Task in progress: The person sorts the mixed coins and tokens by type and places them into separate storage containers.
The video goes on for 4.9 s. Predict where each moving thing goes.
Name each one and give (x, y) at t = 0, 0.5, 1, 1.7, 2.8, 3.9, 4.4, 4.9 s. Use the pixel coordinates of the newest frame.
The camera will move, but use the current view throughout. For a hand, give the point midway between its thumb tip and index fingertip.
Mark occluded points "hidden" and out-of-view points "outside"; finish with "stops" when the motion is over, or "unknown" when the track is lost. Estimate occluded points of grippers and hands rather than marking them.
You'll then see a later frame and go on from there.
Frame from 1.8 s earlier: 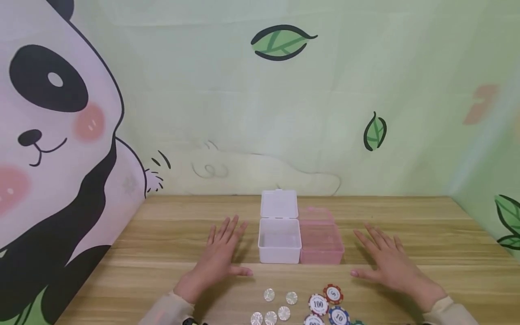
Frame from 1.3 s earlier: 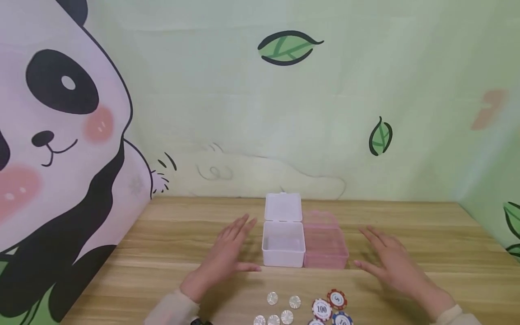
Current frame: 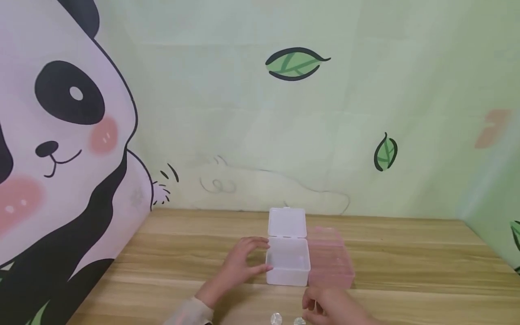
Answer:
silver coin: (300, 321) (298, 324) (298, 323) (297, 322) (293, 264) hidden hidden hidden
right hand: (298, 301) (292, 309) (292, 313) (292, 309) (289, 256) (272, 254) stops

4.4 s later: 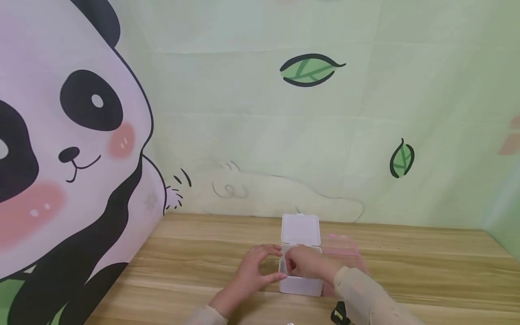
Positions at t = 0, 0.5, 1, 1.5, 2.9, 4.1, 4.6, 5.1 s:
right hand: (286, 263) (286, 264) (289, 256) (292, 255) (298, 320) outside stops

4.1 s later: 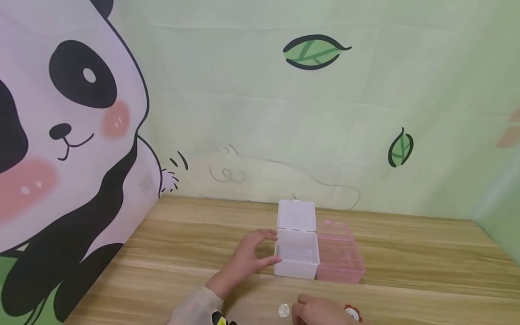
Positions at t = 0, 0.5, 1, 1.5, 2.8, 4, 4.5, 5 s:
silver coin: hidden hidden hidden hidden (302, 283) (294, 251) (290, 254) hidden
right hand: (292, 318) (292, 316) (290, 317) (293, 315) (296, 269) (290, 240) (285, 244) (285, 247)

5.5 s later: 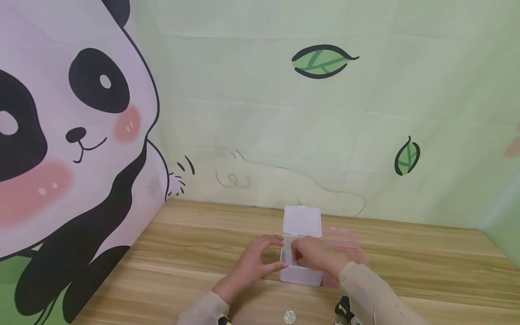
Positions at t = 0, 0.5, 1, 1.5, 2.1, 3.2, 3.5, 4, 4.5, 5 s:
right hand: (292, 253) (292, 251) (291, 247) (291, 246) (290, 263) (285, 309) (286, 320) (287, 324) stops

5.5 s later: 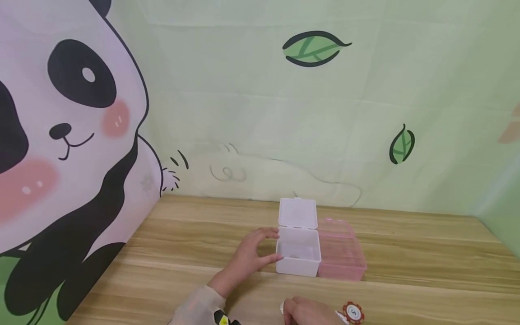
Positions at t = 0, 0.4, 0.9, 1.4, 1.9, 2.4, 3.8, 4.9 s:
silver coin: hidden hidden hidden hidden (297, 311) (299, 288) (295, 252) hidden
right hand: (283, 315) (285, 317) (285, 317) (288, 308) (291, 296) (293, 277) (289, 242) (289, 245)

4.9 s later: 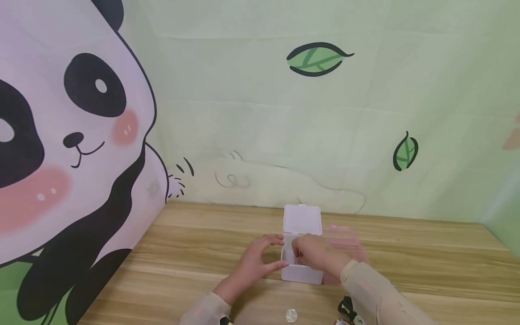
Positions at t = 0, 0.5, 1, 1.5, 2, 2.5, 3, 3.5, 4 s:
right hand: (293, 252) (292, 249) (290, 248) (291, 255) (289, 271) (287, 291) (286, 301) stops

